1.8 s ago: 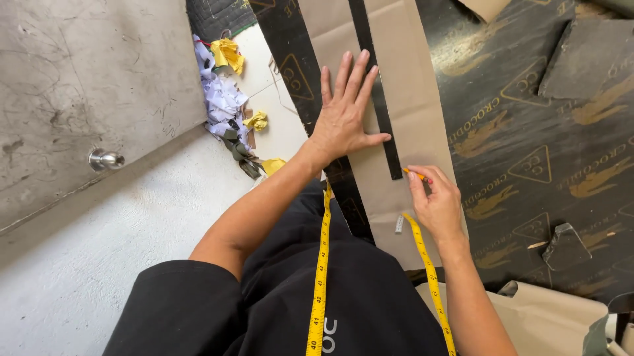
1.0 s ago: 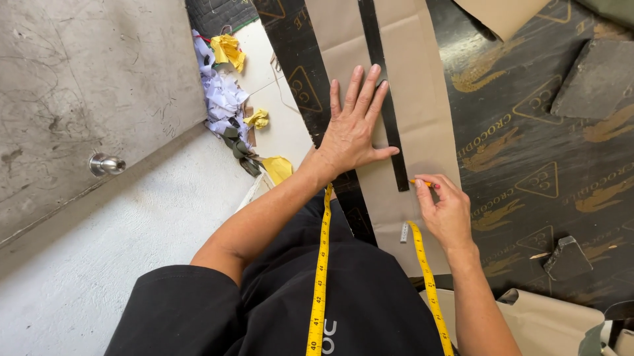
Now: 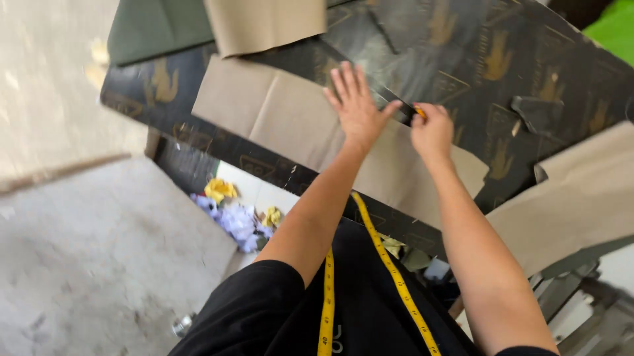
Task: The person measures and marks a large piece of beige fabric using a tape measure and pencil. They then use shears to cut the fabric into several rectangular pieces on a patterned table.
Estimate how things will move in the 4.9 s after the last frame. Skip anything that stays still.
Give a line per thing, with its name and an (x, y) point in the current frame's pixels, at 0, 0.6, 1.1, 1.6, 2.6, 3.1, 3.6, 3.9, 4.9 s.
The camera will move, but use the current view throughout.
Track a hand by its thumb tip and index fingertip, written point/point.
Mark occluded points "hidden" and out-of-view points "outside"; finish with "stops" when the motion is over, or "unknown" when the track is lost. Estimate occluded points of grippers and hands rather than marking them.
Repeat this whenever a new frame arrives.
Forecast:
dark metal ruler: (369, 84) (441, 137) stops
orange pencil: (420, 113) (404, 100) stops
metal tailor's shears: hidden (552, 326) (520, 295) (505, 319) (477, 256) (465, 237) (470, 223) (468, 222) (438, 214)
left hand: (400, 105)/(357, 69) (347, 162)/(327, 130) (335, 174)/(319, 145) (320, 170)/(301, 143) (411, 217)/(372, 191) stops
right hand: (417, 115)/(414, 105) (462, 248)/(471, 236) (499, 304)/(511, 304) (497, 334)/(499, 318) (477, 275)/(487, 274) (467, 254)/(458, 243) (475, 244)/(468, 230) (473, 243)/(479, 238) (440, 231)/(457, 225)

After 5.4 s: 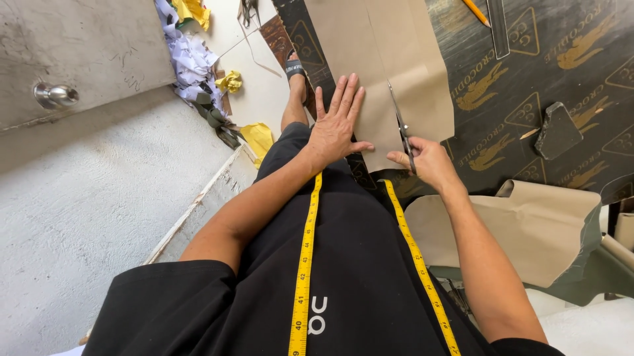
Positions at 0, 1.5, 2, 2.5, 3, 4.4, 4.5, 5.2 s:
metal tailor's shears: (402, 129) (382, 60) (377, 49) (369, 22) outside outside (378, 46) (248, 7)
left hand: (374, 147)/(364, 87) (357, 78)/(335, 5) outside (329, 2)/outside (329, 2)/outside outside (337, 2)/outside outside
right hand: (387, 157)/(404, 161) (363, 89)/(380, 93) (360, 79)/(386, 87) (353, 55)/(382, 59) (343, 25)/(358, 35) (336, 24)/(368, 27) (358, 71)/(400, 61) (216, 20)/(214, 31)

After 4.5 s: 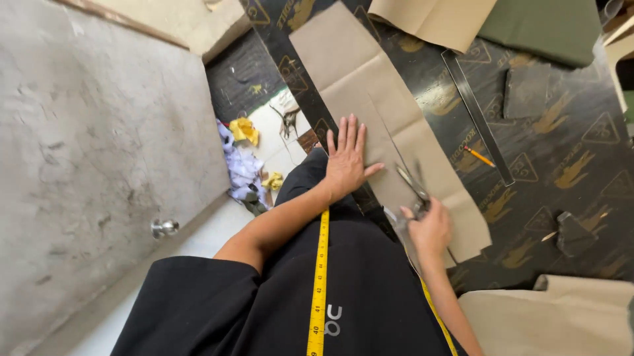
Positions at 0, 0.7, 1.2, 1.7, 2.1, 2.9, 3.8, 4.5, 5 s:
metal tailor's shears: (414, 188) (322, 176) (330, 149) (340, 140) (342, 137) (333, 251) (373, 279) (394, 274) (391, 270)
rectangular beige fabric strip: hidden hidden hidden hidden hidden (421, 218) (451, 255) stops
left hand: (384, 168)/(364, 125) (358, 108)/(377, 82) (354, 108)/(372, 85) (354, 108)/(373, 84) (354, 108)/(373, 84) (373, 183)/(394, 190) (439, 261)/(461, 254) (435, 259)/(459, 253) (418, 260)/(441, 253)
right hand: (401, 206)/(432, 197) (303, 188)/(300, 194) (306, 144)/(306, 153) (318, 135)/(315, 145) (321, 132)/(318, 146) (319, 243)/(313, 245) (363, 294)/(343, 282) (382, 292)/(369, 269) (379, 281)/(367, 268)

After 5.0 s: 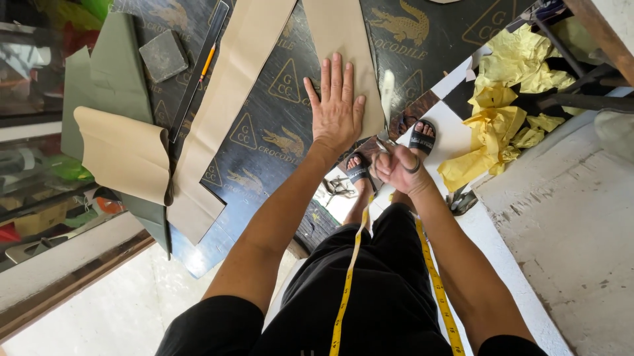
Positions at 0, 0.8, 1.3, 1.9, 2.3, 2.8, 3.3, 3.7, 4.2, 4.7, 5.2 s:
metal tailor's shears: (386, 131) (390, 118) (394, 115) (393, 116) (397, 115) (398, 112) (404, 99) (409, 75) outside outside outside
rectangular beige fabric strip: (342, 54) (352, 61) (359, 78) (362, 81) (368, 94) (371, 98) (377, 99) (380, 94) (375, 70) (259, 91) (302, 122)
left hand: (363, 94)/(349, 62) (376, 132)/(366, 99) (367, 94)/(359, 58) (372, 115)/(364, 87) (371, 100)/(362, 65) (374, 120)/(366, 92) (377, 92)/(374, 58) (378, 90)/(375, 58) (358, 48)/(341, 49) unknown
right hand: (403, 146)/(387, 164) (400, 131)/(391, 151) (400, 130)/(378, 137) (392, 135)/(391, 156) (393, 136)/(389, 150) (394, 129)/(391, 149) (424, 107)/(390, 130) (410, 84)/(407, 115) (428, 26)/(450, 14) (326, 133)/(327, 125) (319, 126)/(329, 125)

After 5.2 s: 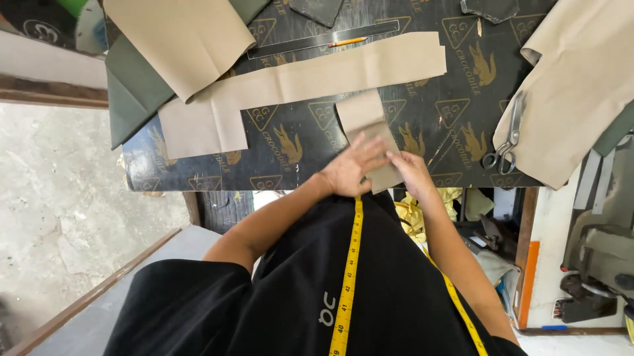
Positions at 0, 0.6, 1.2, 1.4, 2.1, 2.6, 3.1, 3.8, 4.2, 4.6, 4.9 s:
metal tailor's shears: (508, 141) (508, 141) (508, 141) (508, 141) (508, 141) (508, 141) (504, 136) (253, 153) (254, 153) (290, 130) (493, 155)
long beige fabric panel: (297, 81) (297, 81) (297, 81) (297, 81) (294, 85) (316, 93) (309, 92) (309, 92) (309, 92) (346, 81) (491, 81)
rectangular beige fabric strip: (369, 136) (380, 145) (417, 139) (422, 130) outside stops
small beige fabric piece: hidden hidden hidden hidden hidden hidden hidden hidden hidden (219, 148) (269, 119)
left hand: (374, 176)/(389, 154) (394, 170)/(384, 164) (422, 114)/(419, 121) (424, 99)/(422, 101) (235, 134)/(227, 119) (246, 153)/(234, 135) (234, 153)/(225, 138) (244, 153)/(231, 136) (244, 157)/(231, 138) (242, 158)/(228, 138) (277, 152)/(287, 134)
right hand: (387, 152)/(387, 155) (399, 141)/(390, 148) (435, 94)/(430, 92) (437, 100)/(434, 100) (405, 69)/(408, 50) (465, 132)/(477, 118) (488, 151)/(496, 148) (250, 171)/(267, 180) (243, 158)/(257, 164) (282, 143)/(293, 155) (460, 147)/(463, 162)

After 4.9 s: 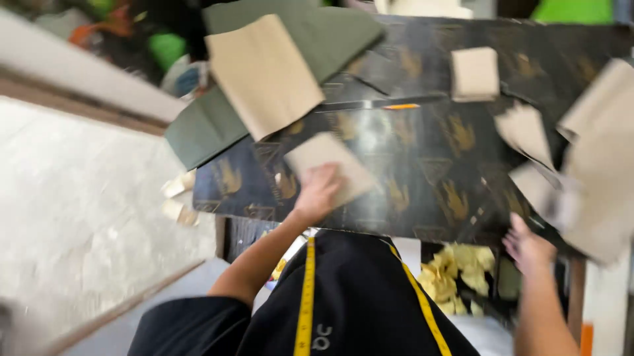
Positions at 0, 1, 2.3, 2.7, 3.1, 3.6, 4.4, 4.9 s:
long beige fabric panel: (535, 158) (548, 141) stops
small beige fabric piece: (330, 168) (387, 172) stops
large folded beige fabric: hidden hidden outside outside outside outside (565, 228) (521, 233)
left hand: (333, 198)/(345, 183) (279, 126)/(273, 130) (248, 66)/(228, 40) (341, 133)/(330, 119) (402, 188)/(395, 175) (394, 205)/(388, 195) (516, 306)/(545, 259) (492, 312)/(503, 294)
right hand: (508, 215)/(511, 229) (337, 145)/(339, 126) (373, 142)/(375, 125) outside outside outside outside/(622, 184) (580, 220)/(540, 192)

